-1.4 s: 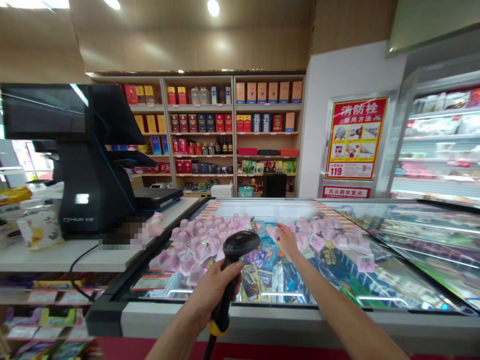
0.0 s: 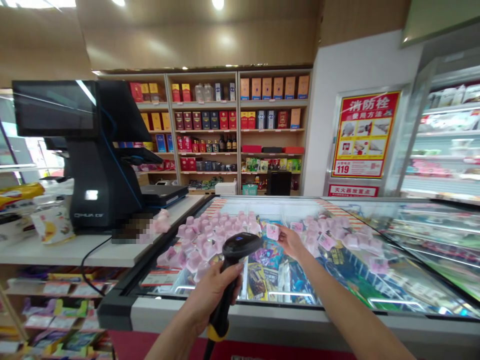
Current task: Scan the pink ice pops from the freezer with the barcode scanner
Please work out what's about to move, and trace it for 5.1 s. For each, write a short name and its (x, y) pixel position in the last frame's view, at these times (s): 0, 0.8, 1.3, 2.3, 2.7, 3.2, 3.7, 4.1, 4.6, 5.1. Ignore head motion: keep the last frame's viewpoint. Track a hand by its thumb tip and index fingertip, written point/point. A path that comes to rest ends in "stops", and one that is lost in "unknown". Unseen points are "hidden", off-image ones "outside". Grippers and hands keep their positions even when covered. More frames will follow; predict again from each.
black and yellow barcode scanner: (231, 274) (216, 267) (221, 269) (208, 272) (202, 277) (239, 281) (218, 281) (194, 289) (226, 281) (231, 269)
pink ice pop cup: hidden hidden hidden hidden (241, 234) (278, 234) hidden hidden hidden hidden
pink ice pop cup: hidden hidden hidden hidden hidden hidden hidden (228, 257) (269, 234) hidden
left hand: (243, 261)/(240, 278) (229, 256)/(227, 268) (233, 257)/(232, 269) (221, 260)/(220, 271) (215, 265)/(214, 282) (253, 269)/(250, 286) (232, 266)/(230, 278) (209, 274)/(208, 287) (240, 269)/(237, 284) (244, 256)/(241, 271)
right hand: (279, 227)/(274, 225) (267, 224)/(270, 224) (265, 236)/(264, 223) (292, 236)/(292, 226) (241, 238)/(236, 233) (283, 229)/(282, 226) (294, 243)/(289, 237) (228, 252)/(226, 243) (274, 230)/(273, 233) (290, 241)/(286, 234)

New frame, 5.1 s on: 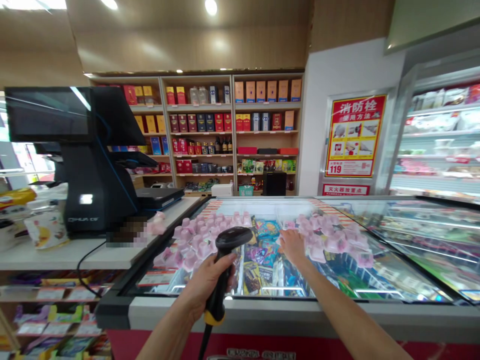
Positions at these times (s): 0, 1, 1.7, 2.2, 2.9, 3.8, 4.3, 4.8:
black and yellow barcode scanner: (223, 265) (214, 243) (211, 253) (203, 242) (213, 259) (191, 253) (196, 256) (213, 261)
pink ice pop cup: hidden hidden hidden hidden (260, 224) (274, 230) (274, 230) hidden
pink ice pop cup: hidden hidden hidden hidden hidden hidden (234, 223) (256, 229)
left hand: (236, 253)/(234, 266) (223, 237)/(221, 248) (223, 244)/(222, 255) (212, 235)/(211, 244) (224, 248)/(223, 262) (202, 243)/(201, 255) (207, 246)/(205, 260) (226, 251)/(223, 263)
right hand: (283, 239)/(279, 233) (262, 218)/(259, 219) (275, 233)/(272, 227) (248, 215)/(246, 208) (269, 222)/(266, 220) (258, 226)/(255, 221) (246, 224)/(243, 222) (266, 230)/(263, 225)

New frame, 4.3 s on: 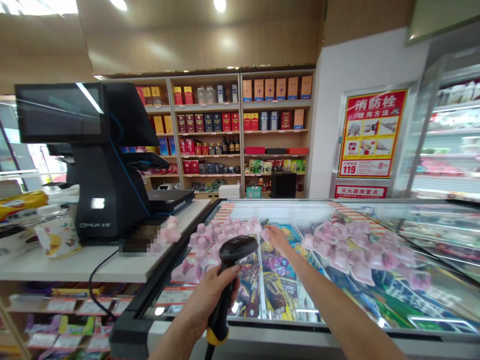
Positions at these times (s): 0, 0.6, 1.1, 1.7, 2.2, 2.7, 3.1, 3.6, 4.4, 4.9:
black and yellow barcode scanner: (228, 277) (252, 286) (220, 282) (240, 290) (238, 287) (205, 291) (218, 296) (257, 298) (201, 306) (213, 309)
pink ice pop cup: (265, 234) (296, 244) (305, 252) hidden hidden hidden hidden hidden hidden hidden
pink ice pop cup: hidden hidden (256, 241) (279, 241) (294, 251) (299, 249) (299, 249) hidden hidden hidden
pink ice pop cup: hidden hidden hidden hidden hidden hidden (256, 247) (293, 241) (300, 249) (300, 249)
left hand: (240, 265)/(238, 281) (266, 274)/(263, 288) (233, 268)/(232, 281) (253, 279)/(251, 295) (249, 275)/(247, 289) (221, 278)/(220, 289) (232, 284)/(230, 299) (271, 286)/(269, 306) (218, 292)/(216, 303) (230, 296)/(227, 309)
right hand: (267, 231)/(263, 228) (292, 239)/(288, 233) (260, 244)/(256, 234) (285, 235)/(281, 237) (294, 247)/(289, 238) (253, 247)/(253, 236) (258, 242)/(254, 240) (297, 237)/(292, 234) (268, 255)/(267, 243) (268, 252)/(265, 253)

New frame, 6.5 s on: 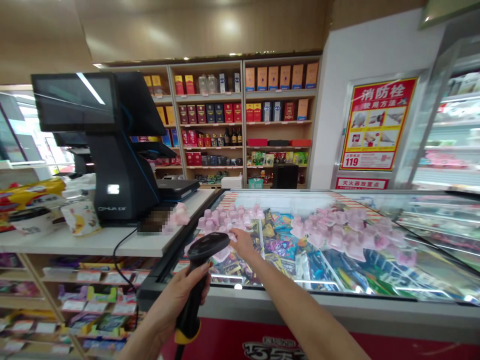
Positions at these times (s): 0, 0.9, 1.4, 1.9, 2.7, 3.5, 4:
black and yellow barcode scanner: (198, 275) (246, 277) (249, 266) (204, 274) (252, 277) (278, 243) (294, 240)
pink ice pop cup: (233, 237) (291, 225) (299, 232) (304, 235) hidden hidden hidden
pink ice pop cup: hidden hidden hidden hidden (279, 222) (301, 218) hidden
left hand: (211, 264)/(212, 276) (258, 266)/(256, 279) (260, 255)/(256, 267) (216, 263)/(216, 276) (264, 264)/(261, 279) (287, 239)/(281, 236) (243, 248)/(238, 232)
right hand: (230, 239)/(228, 231) (291, 220)/(288, 219) (298, 230)/(293, 227) (231, 248)/(230, 235) (286, 220)/(282, 220) (307, 225)/(304, 218) (296, 232)/(289, 236)

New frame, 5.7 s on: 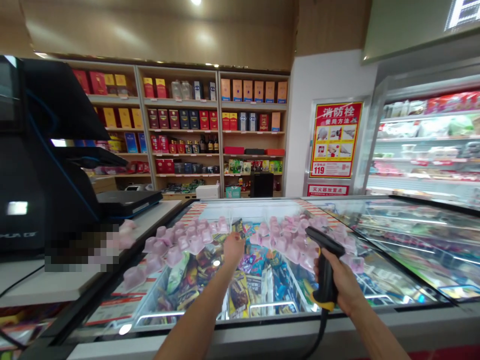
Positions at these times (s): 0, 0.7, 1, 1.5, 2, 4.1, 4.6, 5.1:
black and yellow barcode scanner: (326, 265) (255, 280) (253, 289) (292, 250) (291, 241) (287, 232) (278, 232) (262, 245)
pink ice pop cup: hidden (208, 238) (212, 241) (234, 240) (254, 239) hidden hidden hidden
left hand: (240, 234)/(237, 230) (205, 233)/(207, 233) (206, 233)/(209, 232) unknown
right hand: (320, 251)/(316, 253) (250, 263)/(246, 280) (248, 269)/(243, 283) (288, 237)/(287, 245) (286, 229)/(288, 238) (283, 221)/(283, 230) (276, 222)/(272, 230) (260, 233)/(255, 240)

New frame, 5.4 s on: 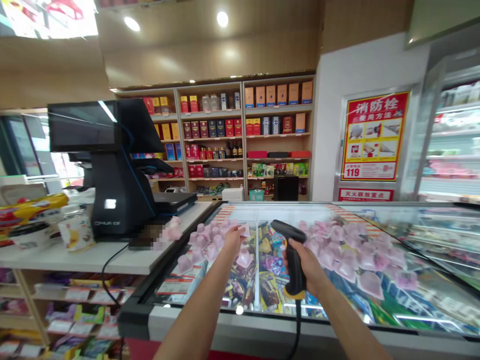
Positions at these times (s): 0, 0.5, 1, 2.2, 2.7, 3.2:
black and yellow barcode scanner: (293, 254) (296, 260) (321, 248) (284, 256) (299, 249) (315, 243)
pink ice pop cup: (243, 231) (252, 228) (267, 240) hidden hidden hidden
pink ice pop cup: hidden hidden hidden (245, 226) (252, 233) (270, 236)
left hand: (248, 225)/(247, 224) (244, 221)/(248, 219) (261, 228)/(259, 226) (238, 222)/(242, 221) (246, 226)/(248, 224) (261, 227)/(261, 225)
right hand: (291, 240)/(286, 249) (292, 245)/(288, 254) (317, 235)/(314, 243) (281, 240)/(276, 250) (295, 235)/(292, 244) (311, 230)/(310, 239)

